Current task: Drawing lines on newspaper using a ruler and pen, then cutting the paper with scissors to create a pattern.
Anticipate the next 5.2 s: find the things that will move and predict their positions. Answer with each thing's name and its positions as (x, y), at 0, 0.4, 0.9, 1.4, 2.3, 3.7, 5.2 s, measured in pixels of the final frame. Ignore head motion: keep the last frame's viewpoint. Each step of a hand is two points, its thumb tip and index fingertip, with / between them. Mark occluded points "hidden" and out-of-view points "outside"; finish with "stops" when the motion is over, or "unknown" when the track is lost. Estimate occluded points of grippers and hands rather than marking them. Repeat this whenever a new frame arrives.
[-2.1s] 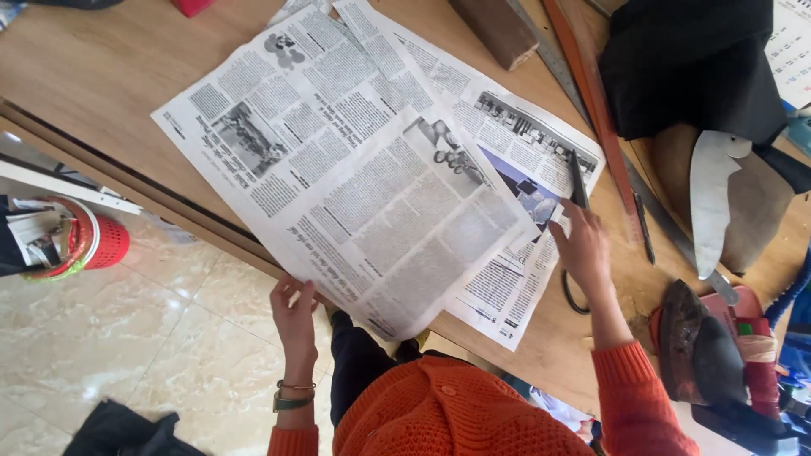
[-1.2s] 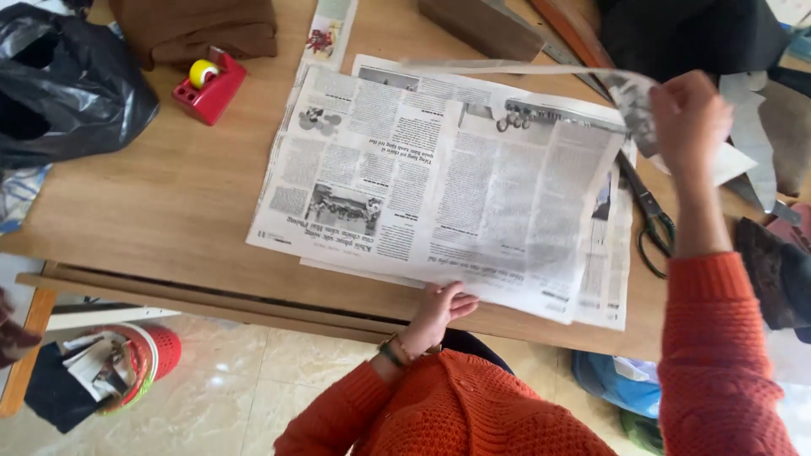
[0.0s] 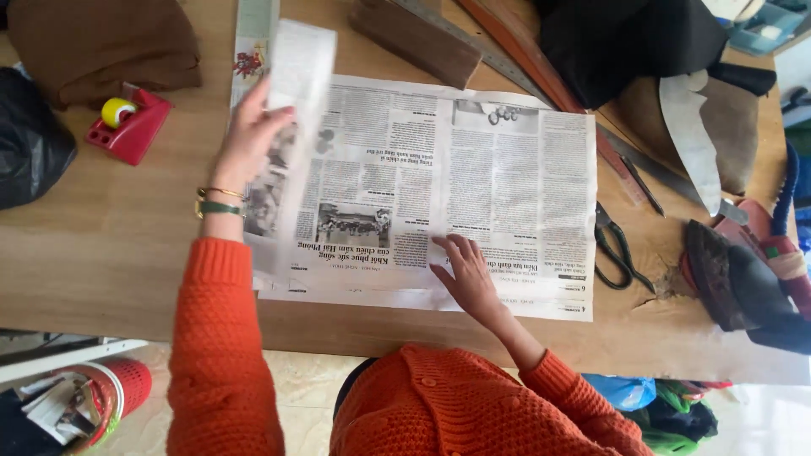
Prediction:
newspaper strip with black-and-white photo: (281, 158) (244, 193) (171, 135) (113, 103) (209, 113) (202, 135) (193, 127)
left hand: (299, 116)/(280, 71) (248, 159)/(246, 141) (224, 84)/(212, 85) (148, 63)/(189, 58) (259, 150)/(257, 122) (261, 213)/(267, 159) (260, 203)/(269, 162)
right hand: (431, 267)/(432, 241) (433, 275)/(433, 250) (328, 287)/(334, 262) (234, 230)/(248, 243) (260, 231)/(271, 221) (271, 270)/(270, 259) (261, 263)/(274, 268)

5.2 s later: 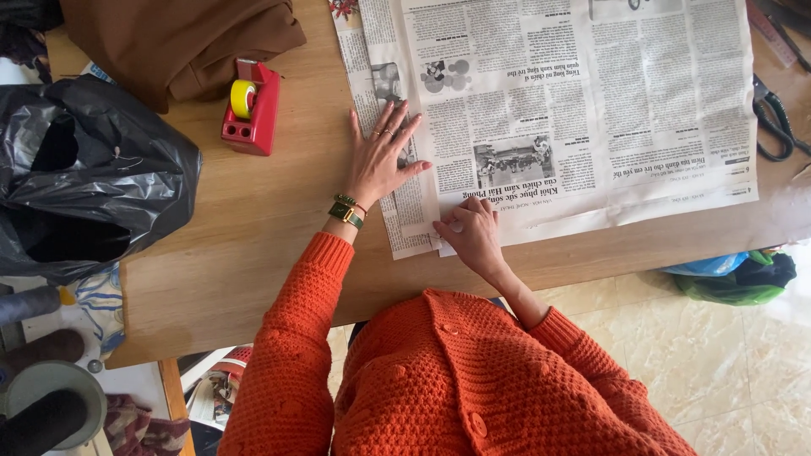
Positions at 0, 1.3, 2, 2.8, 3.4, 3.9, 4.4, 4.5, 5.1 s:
newspaper strip with black-and-white photo: (395, 89) (398, 83) (394, 82) (396, 88) (396, 80) (394, 85) (391, 74) stops
left hand: (433, 161)/(420, 114) (442, 118)/(421, 54) (434, 126)/(416, 83) (434, 152)/(421, 102) (436, 157)/(423, 104) (407, 85)/(408, 62) (394, 54)/(418, 48) (403, 54)/(406, 55) (405, 56)/(402, 46)
right hand: (437, 225)/(447, 227) (439, 228)/(451, 231) (439, 227)/(452, 228) (442, 225)/(453, 227) (443, 229)/(450, 221) (443, 228)/(435, 195) stops

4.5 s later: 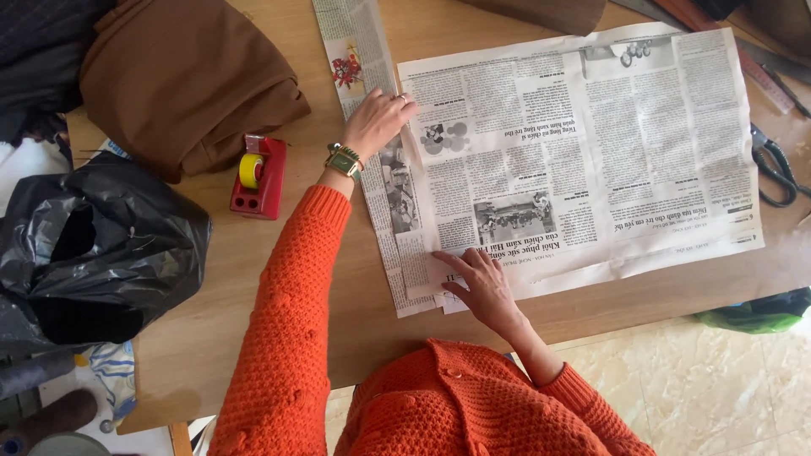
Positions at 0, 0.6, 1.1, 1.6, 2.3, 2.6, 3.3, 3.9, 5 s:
red tape dispenser with yellow roll: (258, 177) (258, 177) (258, 177) (258, 177) (258, 177) (258, 177) (258, 177) (275, 179) (283, 193)
left hand: (403, 114)/(406, 115) (405, 117)/(402, 109) (422, 149)/(414, 120) (423, 178)/(409, 145) (428, 229)/(414, 152) (430, 228)/(416, 149) (428, 229)/(417, 147) (416, 218)/(395, 144) (430, 228)/(411, 150)
right hand: (445, 284)/(436, 252) (444, 283)/(436, 251) (444, 282)/(436, 249) (444, 281)/(436, 249) (451, 272)/(440, 248) (442, 283)/(439, 248) (431, 244)/(427, 222) (305, 170)/(286, 148) (303, 150)/(308, 152)

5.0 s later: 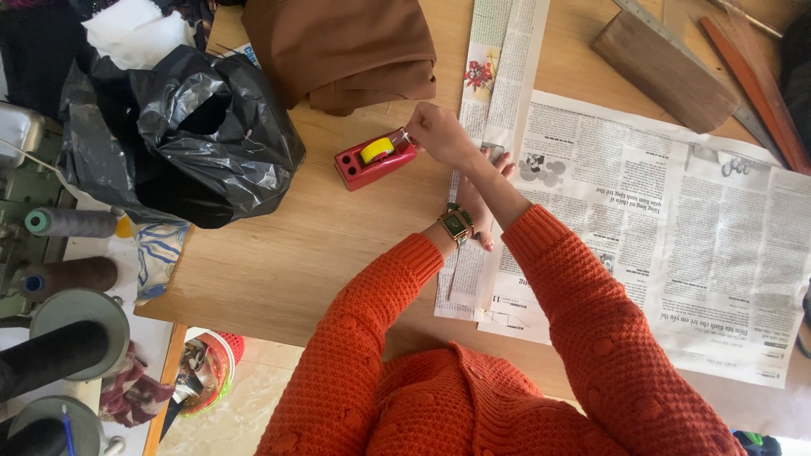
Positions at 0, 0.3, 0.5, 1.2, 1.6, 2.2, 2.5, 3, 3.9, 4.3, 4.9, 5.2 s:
left hand: (492, 246)/(505, 168) (496, 251)/(510, 174) (496, 253)/(511, 176) (493, 257)/(495, 189) (487, 250)/(513, 167) (488, 249)/(514, 168) (488, 250)/(515, 169) (488, 251)/(514, 170) (486, 253)/(509, 168) (484, 254)/(509, 167) (486, 253)/(501, 180) (490, 252)/(495, 183)
right hand: (410, 128)/(413, 132) (412, 131)/(413, 135) (411, 137)/(410, 141) (453, 125)/(453, 127) (524, 142)/(526, 138) (515, 143)/(520, 140) (514, 144)/(521, 140) (516, 146)/(522, 139) (514, 144)/(531, 123) (516, 129)/(537, 120) (462, 137)/(461, 119) (389, 143)/(385, 137)

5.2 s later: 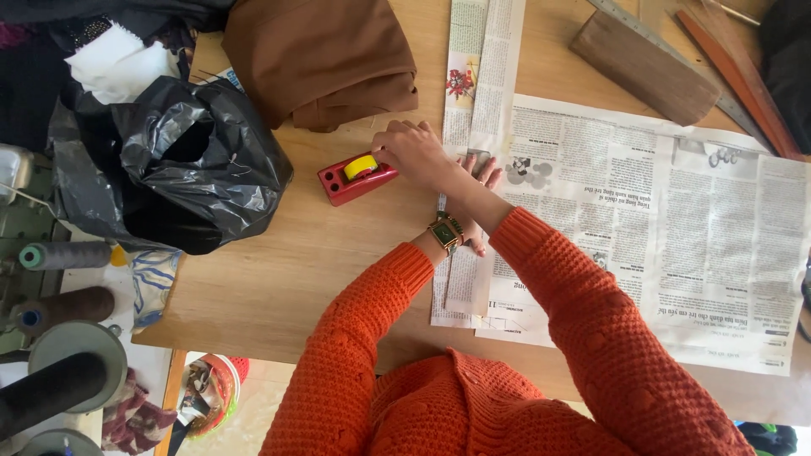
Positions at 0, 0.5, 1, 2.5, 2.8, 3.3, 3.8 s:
red tape dispenser with yellow roll: (357, 175) (359, 178) (368, 193) stops
right hand: (379, 156)/(374, 150) (385, 152)/(386, 154) (392, 156)/(393, 158) (395, 153)/(391, 159) (392, 156)/(393, 159) (386, 163)/(389, 165) (386, 162)/(388, 164)

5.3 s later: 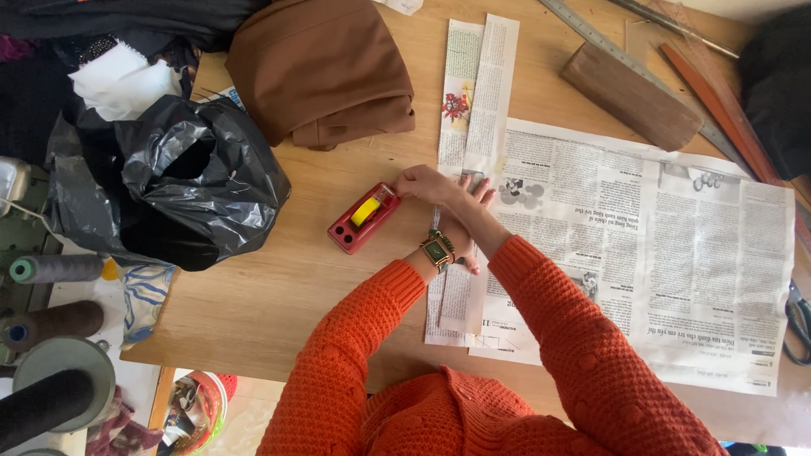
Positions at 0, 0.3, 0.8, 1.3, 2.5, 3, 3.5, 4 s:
left hand: (483, 275)/(484, 200) (481, 275)/(481, 205) (480, 272)/(496, 192) (479, 273)/(497, 192) (479, 275)/(496, 193) (478, 275)/(496, 193) (491, 278)/(495, 196) (385, 227)/(351, 196)
right hand: (392, 188)/(394, 192) (411, 168)/(411, 169) (511, 145)/(496, 128) (505, 142)/(490, 125) (503, 134)/(522, 120) (492, 154)/(518, 112) (426, 161)/(429, 140) (371, 194)/(369, 192)

